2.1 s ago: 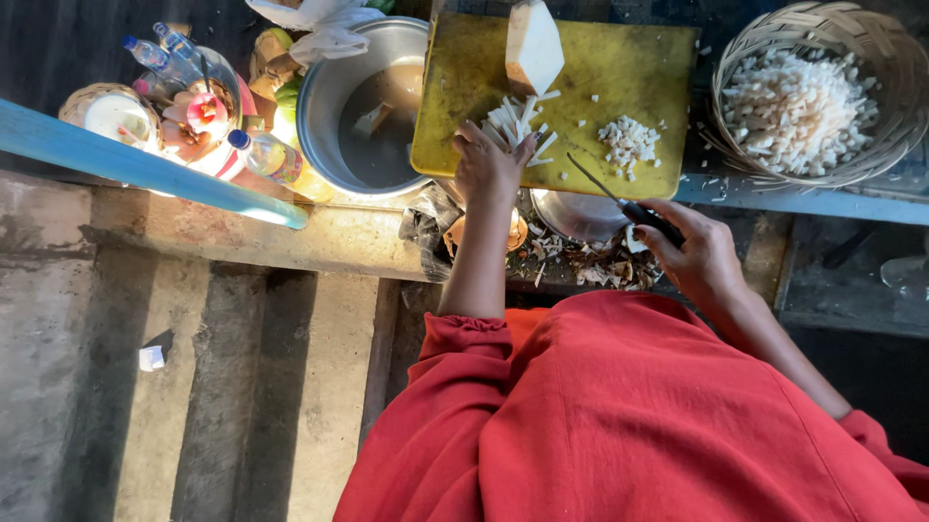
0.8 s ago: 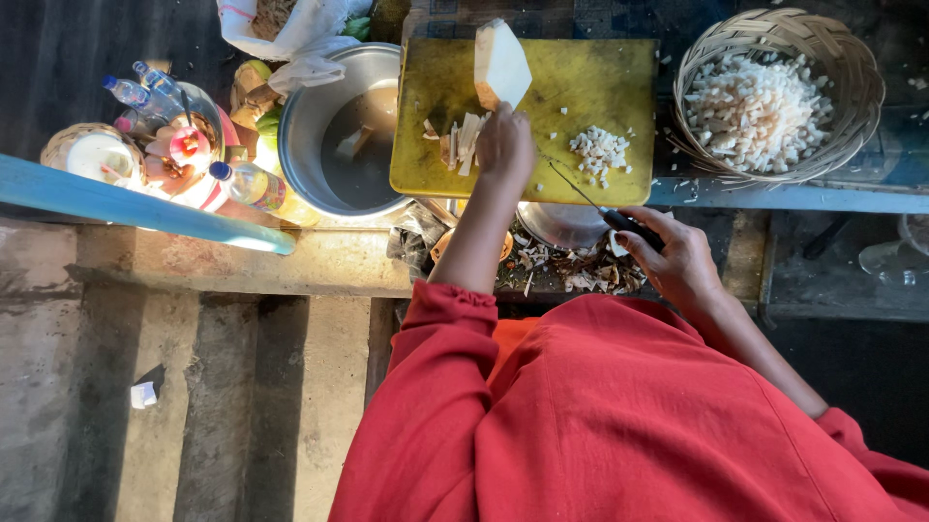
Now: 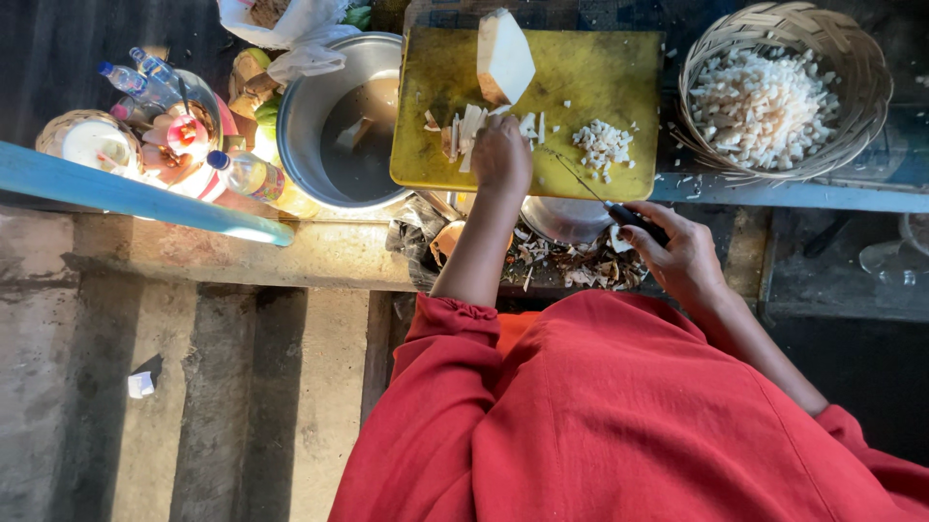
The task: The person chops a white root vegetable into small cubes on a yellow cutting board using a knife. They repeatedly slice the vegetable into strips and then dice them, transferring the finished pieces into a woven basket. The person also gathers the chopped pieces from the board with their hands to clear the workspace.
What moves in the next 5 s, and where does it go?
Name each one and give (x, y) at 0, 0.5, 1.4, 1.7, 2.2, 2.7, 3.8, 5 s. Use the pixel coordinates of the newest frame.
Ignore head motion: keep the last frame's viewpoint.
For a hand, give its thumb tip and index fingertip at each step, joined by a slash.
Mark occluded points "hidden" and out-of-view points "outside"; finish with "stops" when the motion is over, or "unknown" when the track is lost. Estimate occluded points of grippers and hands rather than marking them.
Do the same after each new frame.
black-handled knife: (608, 206) (615, 205) (582, 154) (582, 157) (583, 160) (588, 169) (590, 175) (598, 178)
bunch of white vegetable strips: (528, 128) (542, 124) (525, 141) (529, 144) (530, 145) (535, 143) (561, 149) (563, 148)
left hand: (524, 140)/(517, 128) (553, 136)/(536, 117) (516, 174)/(494, 137) (515, 167)/(520, 123) (530, 165)/(515, 119) (537, 157)/(534, 131) (560, 156)/(560, 143) (549, 152)/(554, 151)
right hand: (627, 232)/(630, 207) (630, 230)/(635, 207) (593, 177)/(595, 157) (598, 181)/(600, 160) (594, 183)/(596, 161) (608, 190)/(605, 170) (607, 205)/(605, 172) (619, 212)/(613, 177)

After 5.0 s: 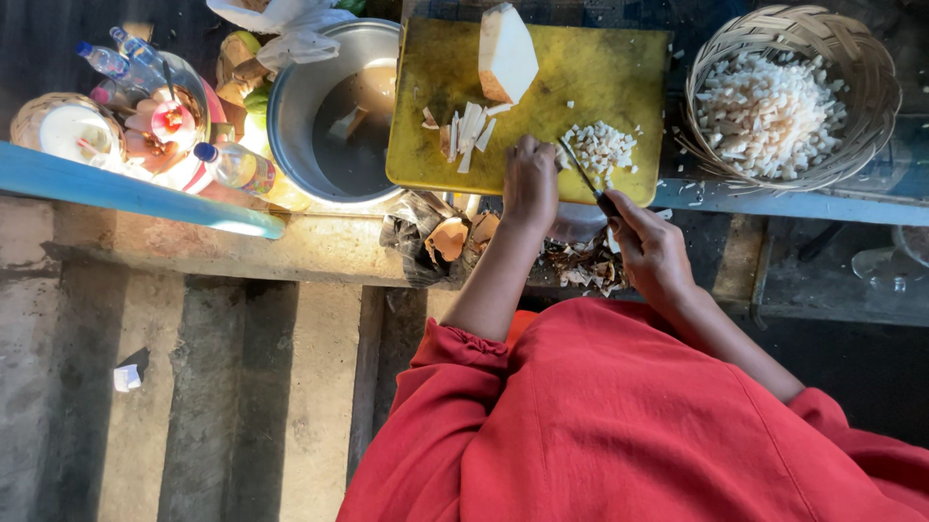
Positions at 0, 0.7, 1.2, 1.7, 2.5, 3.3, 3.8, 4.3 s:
left hand: (545, 160)/(550, 160) (555, 167)/(558, 154) (564, 186)/(548, 144) (542, 178)/(536, 169) (555, 170)/(550, 153) (543, 153)/(546, 169) (541, 148)/(538, 146) (561, 172)/(553, 161)
right hand: (616, 227)/(611, 191) (613, 225)/(609, 192) (615, 223)/(610, 191) (615, 226)/(610, 192) (610, 227)/(609, 194) (598, 217)/(592, 184) (605, 226)/(601, 192) (597, 221)/(592, 184)

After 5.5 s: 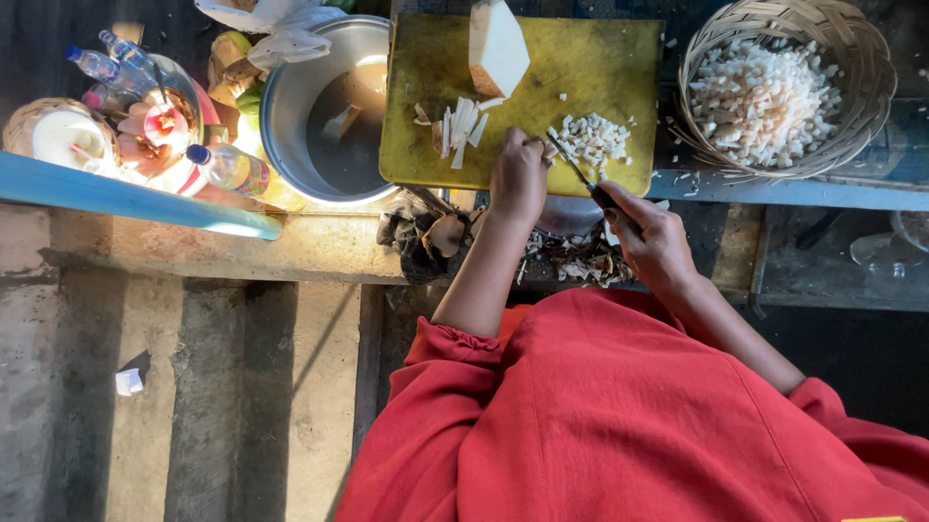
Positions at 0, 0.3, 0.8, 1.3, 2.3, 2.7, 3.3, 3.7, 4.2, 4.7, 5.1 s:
black-handled knife: (589, 186) (594, 185) (581, 181) (581, 194) (576, 189) (582, 190) (581, 177) (571, 191) (575, 190) (588, 184) (623, 159)
left hand: (540, 156)/(545, 152) (540, 150)/(542, 166) (535, 151)/(539, 170) (537, 157)/(538, 171) (535, 158)/(538, 168) (528, 156)/(534, 168) (529, 162)/(531, 146) (526, 160)/(533, 165) (532, 166)/(534, 161) (548, 155)/(549, 157) (561, 169)/(610, 130)
right hand: (611, 215)/(603, 181) (611, 219)/(605, 184) (601, 210)/(596, 178) (598, 223)/(593, 189) (591, 213)/(586, 181) (600, 219)/(595, 186) (601, 205)/(595, 173) (589, 215)/(581, 181) (597, 215)/(589, 185) (604, 206)/(598, 174) (657, 180)/(636, 161)

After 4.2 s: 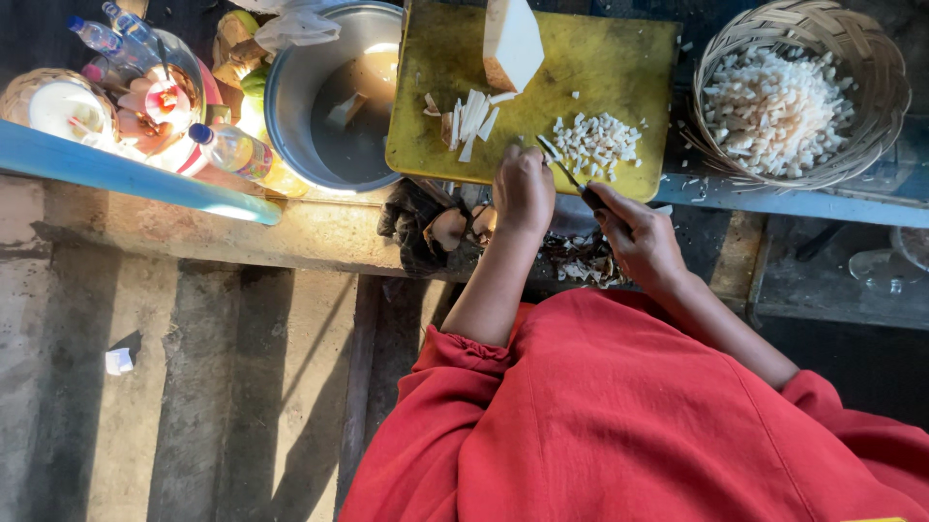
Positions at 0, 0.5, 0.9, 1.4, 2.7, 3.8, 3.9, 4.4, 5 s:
black-handled knife: (581, 188) (594, 183) (630, 159) (655, 174) (639, 191) (609, 190) (603, 188) stops
flat white vegetable slice: hidden hidden (470, 118) (470, 118) (458, 119) (548, 150) (555, 153) (550, 154) (558, 151)
left hand: (537, 162)/(539, 157) (554, 151)/(555, 154) (567, 166)/(619, 129) (574, 154)/(634, 124) (478, 126)/(470, 121) (546, 161)/(542, 141) (556, 164)/(550, 145) (548, 165)/(537, 142) (549, 161)/(548, 138)
right hand: (601, 214)/(595, 183) (608, 206)/(604, 173) (664, 181)/(643, 162) (671, 208)/(674, 173) (658, 223)/(665, 188) (634, 215)/(628, 191) (627, 214)/(620, 187) (611, 221)/(610, 187) (616, 220)/(612, 188)

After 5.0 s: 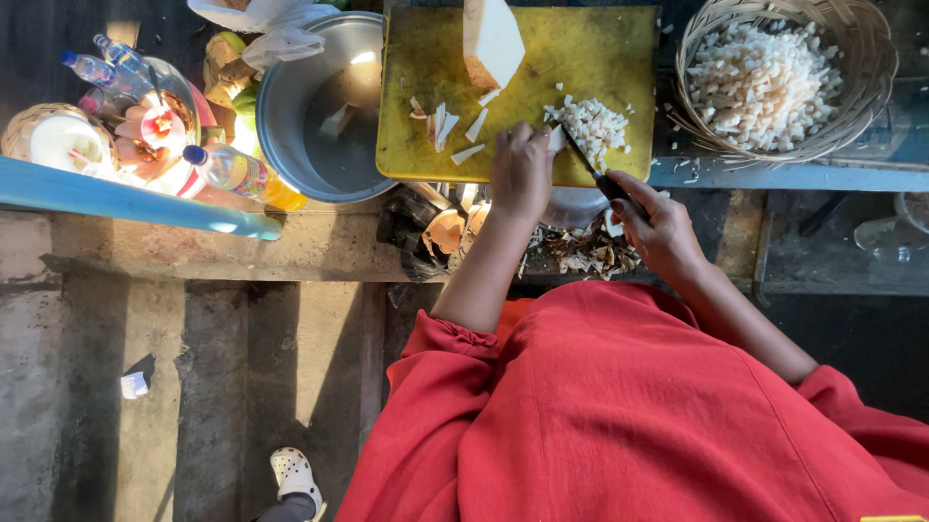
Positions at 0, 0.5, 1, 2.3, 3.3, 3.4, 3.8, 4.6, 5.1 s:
left hand: (547, 151)/(545, 129) (554, 137)/(549, 149) stops

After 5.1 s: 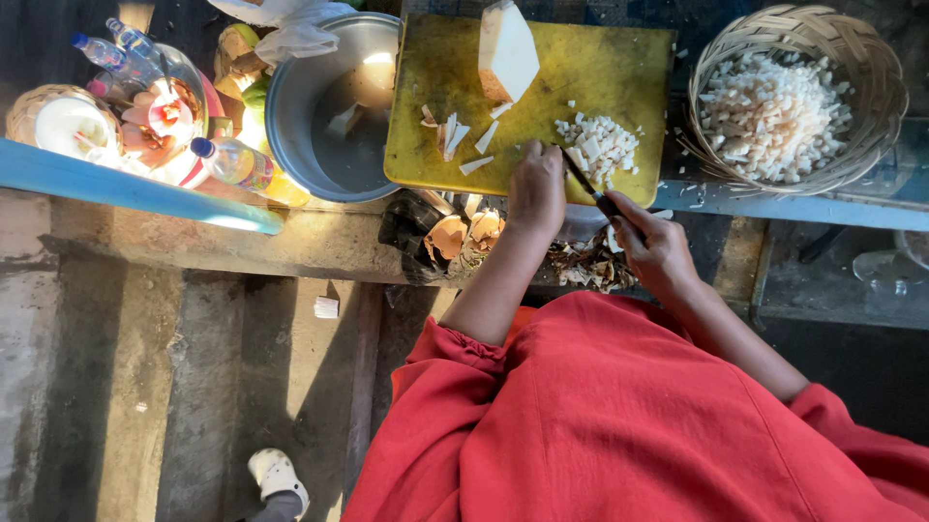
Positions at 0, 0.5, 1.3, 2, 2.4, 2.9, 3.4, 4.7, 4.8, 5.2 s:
black-handled knife: (598, 199) (599, 186) (601, 190) (602, 190) (594, 202) (595, 199) (597, 195) (632, 194) (636, 197) (612, 197)
left hand: (554, 158)/(555, 173) (541, 164)/(552, 165) (549, 168)/(555, 166) (544, 166)/(551, 167) (546, 165)/(548, 179) (541, 174)/(545, 175) (543, 163)/(547, 174) (521, 157)/(536, 136) (498, 149)/(508, 127) (495, 125)/(493, 119)
right hand: (619, 225)/(611, 192) (623, 216)/(616, 184) (624, 220)/(616, 186) (625, 217)/(618, 184) (616, 231)/(609, 200) (619, 229)/(610, 195) (618, 221)/(610, 190) (650, 230)/(650, 196) (650, 229)/(653, 196) (628, 229)/(630, 196)

